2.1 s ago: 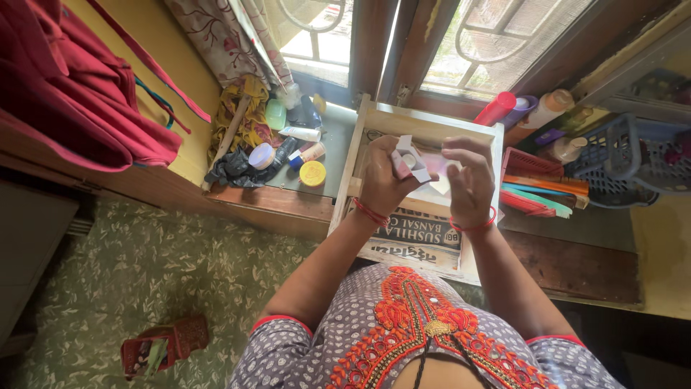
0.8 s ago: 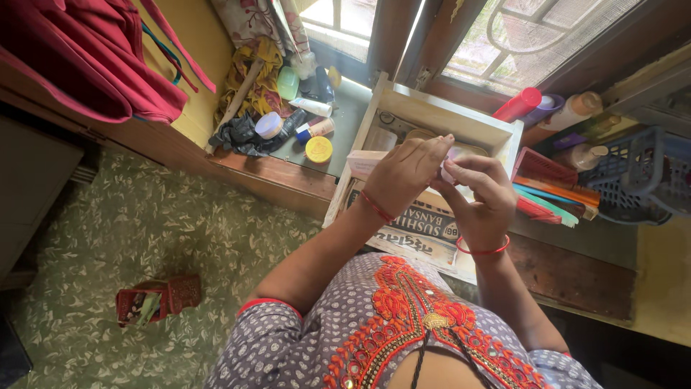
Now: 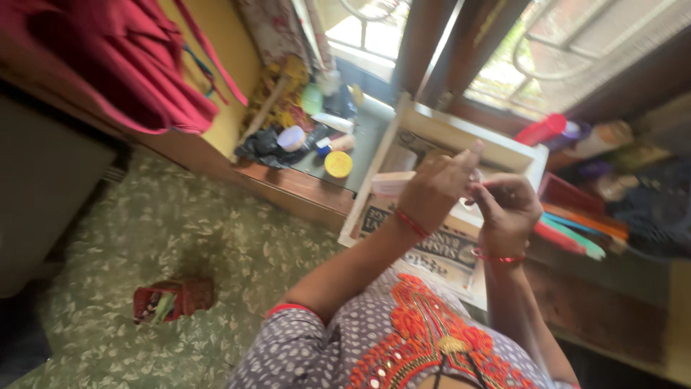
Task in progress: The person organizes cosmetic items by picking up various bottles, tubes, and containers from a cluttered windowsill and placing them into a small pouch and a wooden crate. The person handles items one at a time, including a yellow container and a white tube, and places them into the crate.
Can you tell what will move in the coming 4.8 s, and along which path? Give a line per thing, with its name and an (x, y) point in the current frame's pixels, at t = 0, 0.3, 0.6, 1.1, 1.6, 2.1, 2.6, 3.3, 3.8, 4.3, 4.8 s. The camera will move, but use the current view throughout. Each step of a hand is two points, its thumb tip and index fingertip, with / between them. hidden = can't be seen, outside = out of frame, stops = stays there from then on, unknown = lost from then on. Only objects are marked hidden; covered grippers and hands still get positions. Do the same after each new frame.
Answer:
long pink and white carton: (416, 185) (408, 188) (404, 192) (427, 182) (479, 144) (437, 149) (480, 165) (486, 171) (466, 213) (469, 214) (457, 215)
left hand: (472, 185)/(476, 142) (466, 181)/(469, 143) (457, 179)/(461, 146) (463, 172)/(466, 167) (429, 151)/(413, 113) (394, 166)/(389, 151) (443, 175)/(442, 163) (459, 184)/(455, 177) (450, 204)/(447, 187) (450, 205)/(448, 204) (436, 202)/(441, 203)
right hand: (475, 184)/(487, 183) (471, 182)/(477, 177) (463, 184)/(468, 180) (455, 182)/(462, 165) (502, 149)/(518, 140) (463, 157)/(469, 150) (499, 177)/(512, 178) (493, 192)/(498, 181) (489, 222)/(491, 224) (484, 229)/(492, 224) (483, 227)/(481, 224)

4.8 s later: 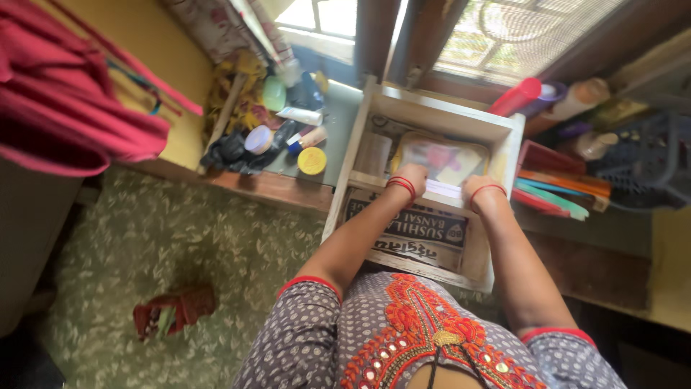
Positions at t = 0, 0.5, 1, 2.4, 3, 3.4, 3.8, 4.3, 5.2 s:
red jar with yellow lid: (312, 161) (312, 161) (305, 164) (302, 157) (315, 158) (325, 146) (323, 146) (318, 147) (324, 143)
left hand: (420, 180)/(425, 180) (363, 176)/(361, 159) (298, 190)/(297, 180) (286, 157)/(285, 148) (288, 158)/(292, 146) (301, 156)/(298, 140) (306, 149)/(302, 140) (304, 152)/(294, 137) (306, 162)/(310, 147)
right hand: (470, 198)/(468, 195) (369, 166)/(364, 157) (309, 170)/(293, 154) (303, 179)/(287, 139) (319, 182)/(302, 146) (326, 168)/(318, 130) (318, 167)/(311, 127) (313, 171)/(301, 130) (325, 167)/(316, 124)

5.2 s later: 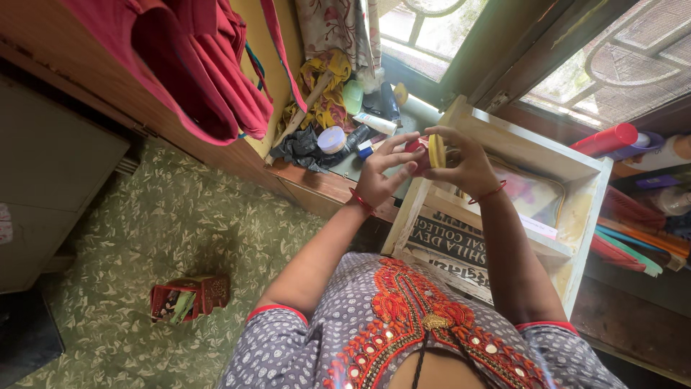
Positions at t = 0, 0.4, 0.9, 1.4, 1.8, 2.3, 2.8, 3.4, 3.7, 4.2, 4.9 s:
red jar with yellow lid: (430, 152) (426, 155) (419, 155) (406, 175) (437, 170) (475, 149) (456, 144) (547, 177) (553, 190) (452, 231) (458, 245)
left hand: (414, 167)/(421, 153) (413, 166)/(414, 143) (396, 144)/(403, 134) (393, 153)/(409, 159) (413, 156)/(433, 160) (416, 156)/(417, 154) (411, 168)/(410, 162) (462, 173)/(460, 161) (488, 188)/(488, 176) (434, 190)/(427, 188) (427, 254)/(415, 253)
right hand: (426, 176)/(427, 132) (419, 176)/(423, 134) (407, 176)/(415, 133) (387, 189)/(409, 152) (418, 174)/(440, 161) (464, 167)/(478, 138) (460, 159)/(444, 141) (528, 192)/(545, 165) (530, 203)/(548, 177) (442, 256)/(435, 225) (452, 267)/(447, 236)

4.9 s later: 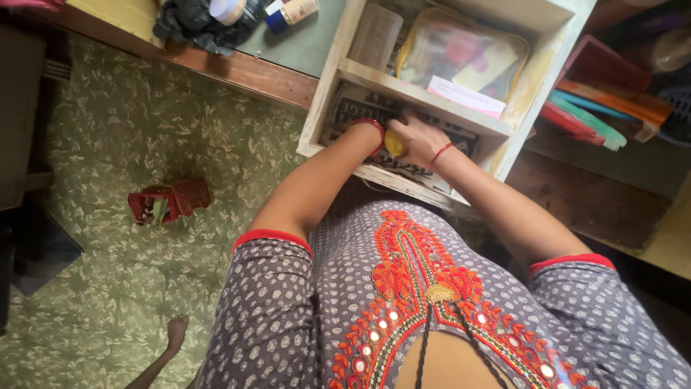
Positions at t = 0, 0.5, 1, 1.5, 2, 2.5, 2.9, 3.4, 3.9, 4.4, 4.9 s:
red jar with yellow lid: (394, 142) (444, 179) (440, 186) (440, 186) (440, 186) hidden hidden hidden hidden hidden hidden
round jar with lavender lid: (227, 8) (227, 8) (227, 8) (227, 8) (227, 8) (229, 13) (238, 18) (208, 78) (210, 75) (185, 22) (174, 33)
left hand: (381, 146)/(370, 147) (383, 156)/(375, 156) (380, 154)/(372, 153) (371, 151)/(366, 149) (352, 101)/(354, 97) (269, 97)/(261, 89) (233, 65)/(236, 61) (177, 77)/(192, 61) (172, 64)/(200, 52) (125, 10)/(146, 52) (117, 27)/(147, 5)
right hand: (397, 162)/(390, 128) (440, 187)/(438, 160) (406, 160)/(398, 153) (418, 179)/(424, 137) (363, 113)/(384, 104) (231, 16)/outside (243, 4)/(250, 7) (200, 5)/outside outside outside outside

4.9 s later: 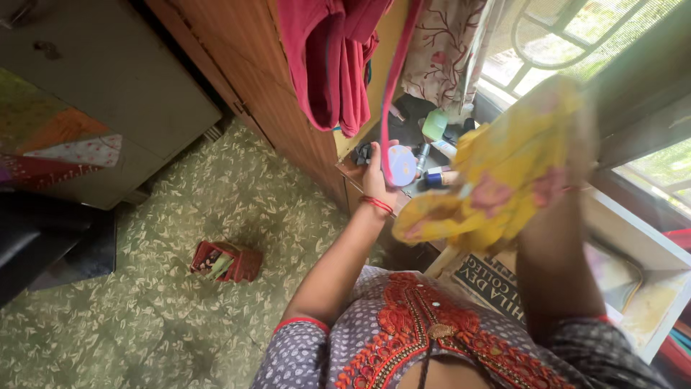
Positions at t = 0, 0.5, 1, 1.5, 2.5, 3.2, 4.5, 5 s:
round jar with lavender lid: (399, 165) (406, 181) (401, 175) (396, 179) (402, 172) (402, 179) (392, 166) (388, 169)
yellow floral cloth: (507, 168) (435, 244) (432, 247) (451, 237) (428, 241) (413, 236) (409, 245) (421, 242)
left hand: (373, 147)/(395, 145) (389, 159)/(405, 158) (378, 163)/(395, 160) (371, 165)/(387, 160) (385, 156)/(400, 152) (382, 158)/(401, 146) (371, 162)/(394, 151) (397, 175)/(407, 159)
right hand: (463, 144)/(462, 124) (425, 180)/(417, 167) (402, 193)/(392, 182) (412, 201)/(405, 189) (400, 191)/(391, 181) (420, 170)/(423, 158) (407, 193)/(394, 174) (417, 169)/(402, 164)

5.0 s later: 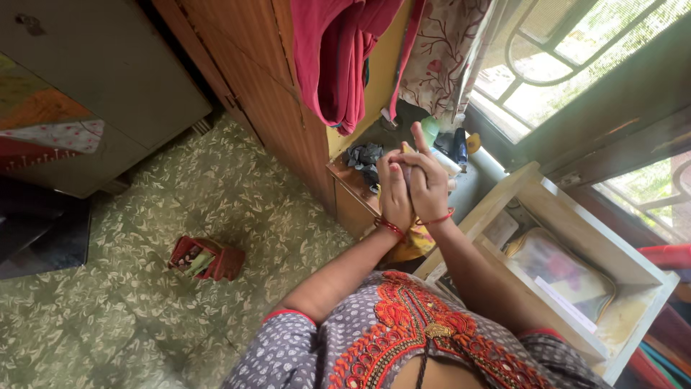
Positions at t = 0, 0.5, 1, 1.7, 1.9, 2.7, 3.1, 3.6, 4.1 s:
round jar with lavender lid: (384, 162) (379, 164) (375, 166) (376, 160) (401, 170) (590, 308) (628, 359) (565, 363) (498, 349)
yellow floral cloth: (410, 240) (401, 236) (405, 191) (367, 155) (368, 165) stops
left hand: (393, 167)/(402, 154) (379, 159)/(397, 151) (352, 147)/(375, 151) (353, 152)/(380, 153) (373, 156)/(406, 158) (526, 243)/(548, 268) (527, 313)/(510, 313) (508, 334)/(508, 322) (475, 323)/(468, 319)
right hand: (411, 165)/(398, 159) (409, 174)/(398, 170) (426, 134)/(426, 117) (399, 97)/(399, 83) (405, 177)/(400, 146) (541, 313)/(580, 275) (560, 352)/(574, 311) (557, 378)/(573, 347) outside

